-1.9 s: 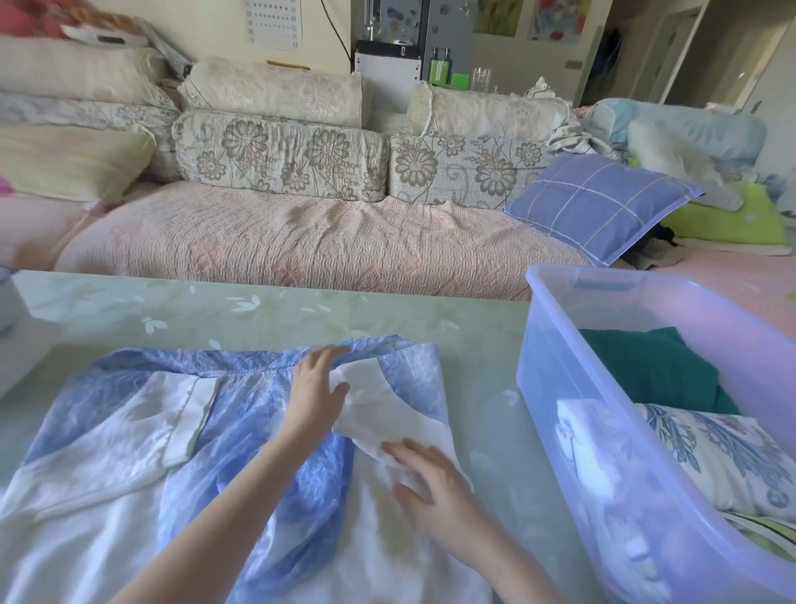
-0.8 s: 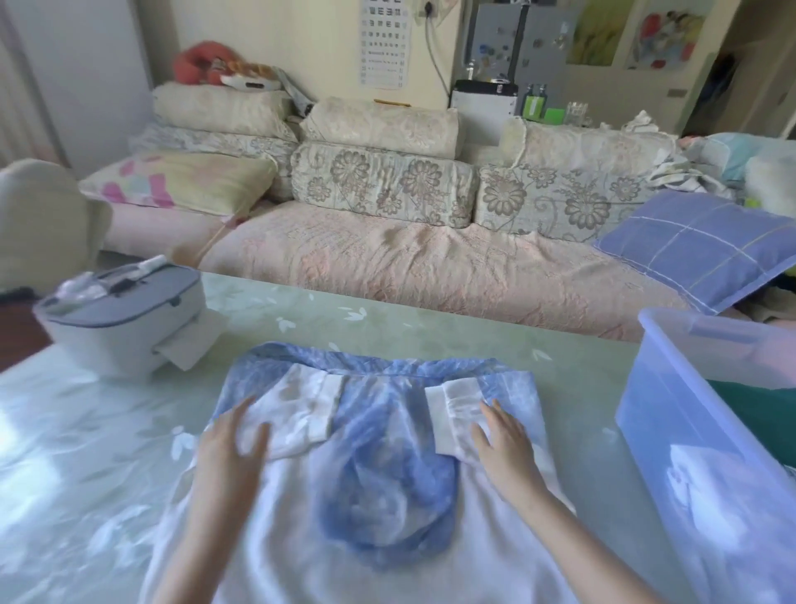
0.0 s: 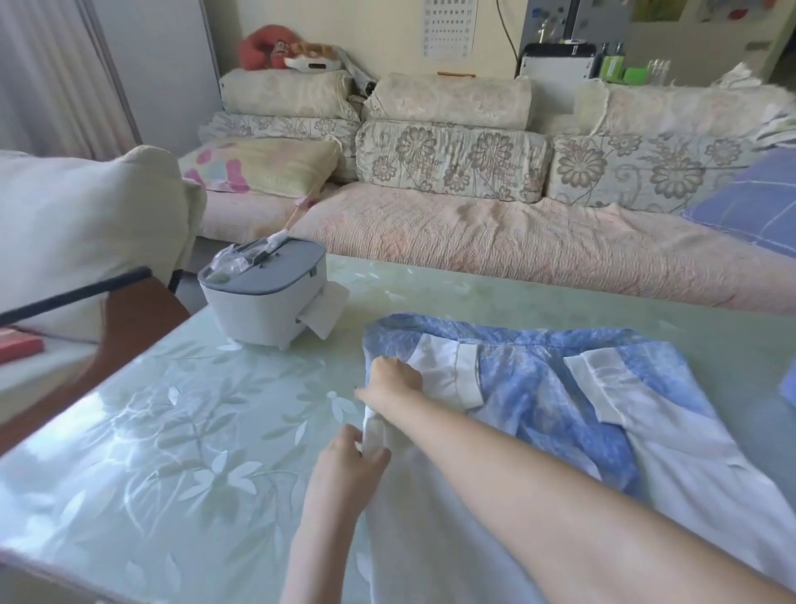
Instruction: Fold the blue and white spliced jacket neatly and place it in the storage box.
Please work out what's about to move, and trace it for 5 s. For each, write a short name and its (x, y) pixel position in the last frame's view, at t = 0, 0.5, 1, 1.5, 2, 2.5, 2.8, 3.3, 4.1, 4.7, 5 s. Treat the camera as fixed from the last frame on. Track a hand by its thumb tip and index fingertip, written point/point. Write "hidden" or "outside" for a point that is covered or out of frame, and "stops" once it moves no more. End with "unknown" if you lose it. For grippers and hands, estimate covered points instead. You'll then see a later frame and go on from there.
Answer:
blue and white jacket: (547, 479) (611, 482) (600, 478) (587, 470) (587, 471) (584, 467) (587, 461) (622, 514) (718, 603) (695, 588) (678, 565)
left hand: (382, 447)/(371, 444) (586, 459)/(573, 412) (558, 482)/(524, 424) (566, 495)/(531, 451) (573, 490)/(527, 450) (580, 496)/(533, 458) (586, 488)/(540, 417) (482, 485)/(494, 485) outside outside outside
right hand: (365, 385)/(379, 371) (538, 355)/(532, 346) (535, 358)/(512, 311) (499, 347)/(506, 328) (465, 320)/(468, 321) (470, 306)/(481, 300) (479, 360)/(480, 338) (591, 488)/(539, 462) outside/(625, 564) outside outside

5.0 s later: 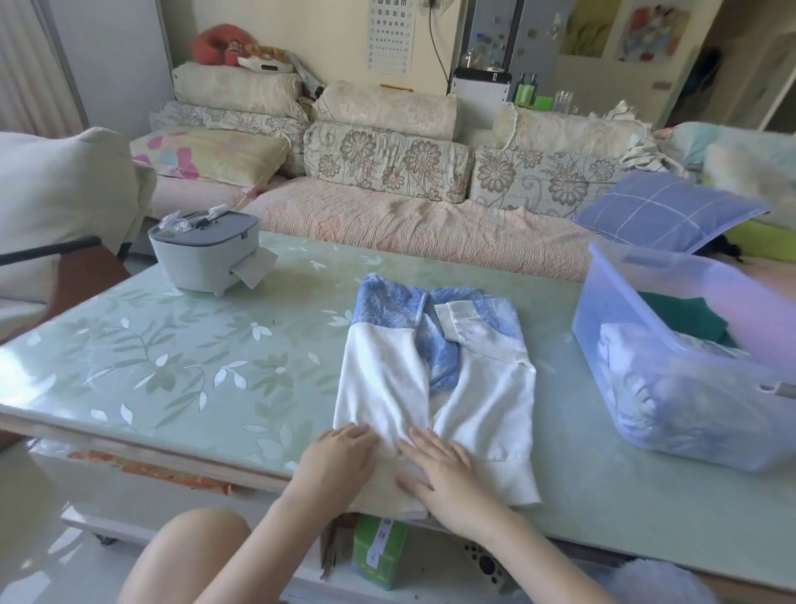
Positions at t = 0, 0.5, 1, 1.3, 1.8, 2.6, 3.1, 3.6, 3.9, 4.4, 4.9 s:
blue and white jacket: (438, 386) (436, 384) (429, 373) (430, 370) (407, 364) (401, 368) (404, 365) (405, 375) (401, 380) (402, 388) (397, 390)
left hand: (373, 447)/(376, 453) (465, 333)/(471, 326) (527, 337)/(492, 314) (498, 314)/(492, 309) (400, 292)/(403, 275) (427, 319)/(425, 302) (422, 350)/(389, 342) (397, 411)/(387, 376) (401, 412)/(377, 372) (382, 513)/(403, 452) (370, 535)/(401, 486)
right hand: (396, 468)/(395, 429) (521, 386)/(538, 395) (517, 391)/(532, 401) (517, 394)/(532, 397) (417, 393)/(415, 376) (412, 392)/(410, 368) (476, 367)/(473, 362) (443, 392)/(458, 386) (419, 425)/(449, 381) (418, 516)/(420, 459) (408, 496)/(395, 496)

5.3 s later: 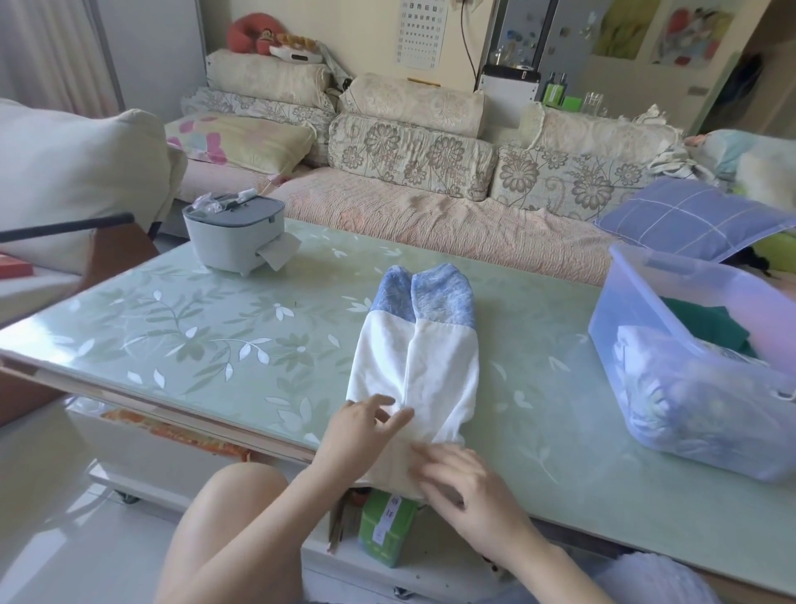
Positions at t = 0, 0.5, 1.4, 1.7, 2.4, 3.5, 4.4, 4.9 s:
blue and white jacket: (415, 371) (415, 376) (414, 375) (415, 375) (414, 379) (423, 392) (419, 390) (425, 377)
left hand: (414, 409)/(399, 395) (389, 411)/(407, 373) (410, 378)/(402, 372) (408, 375)/(400, 382) (387, 370)/(387, 358) (381, 387)/(366, 416) (356, 444)/(394, 412) (380, 342)/(363, 360)
right hand: (417, 483)/(409, 471) (453, 476)/(444, 429) (446, 354)/(441, 349) (412, 310)/(427, 320) (429, 323)/(421, 311) (452, 392)/(457, 416) (470, 478)/(442, 425) (471, 356)/(480, 387)

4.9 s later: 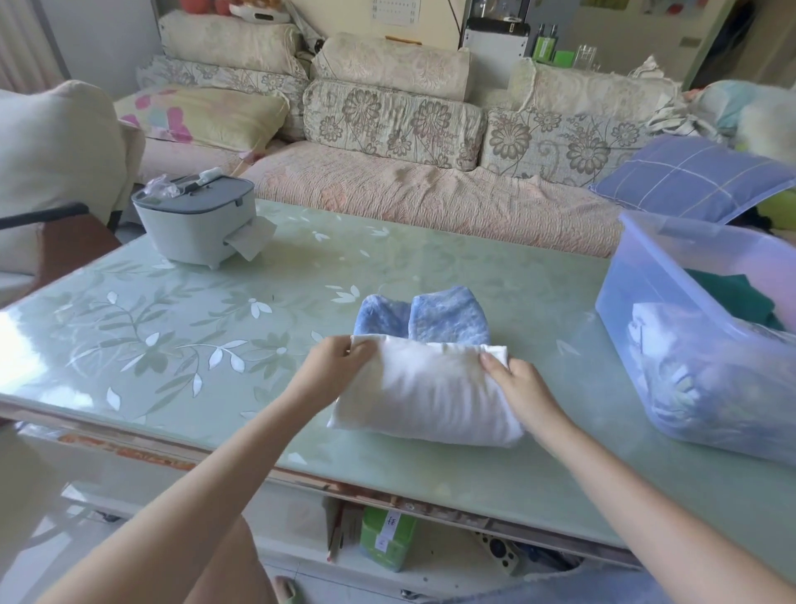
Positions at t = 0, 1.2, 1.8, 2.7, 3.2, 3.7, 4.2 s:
blue and white jacket: (423, 377) (427, 368) (423, 379) (452, 395) (728, 247) outside (787, 356)
left hand: (369, 341)/(350, 364) (370, 397)/(382, 365) (369, 340)/(351, 345) (409, 402)/(418, 370) (641, 240)/(659, 212) (750, 322)/(732, 304) (721, 333)/(716, 317)
right hand: (475, 351)/(485, 384) (488, 411)/(468, 384) (484, 359)/(494, 369) (493, 415)/(488, 369) outside/(775, 192) outside outside/(790, 333)

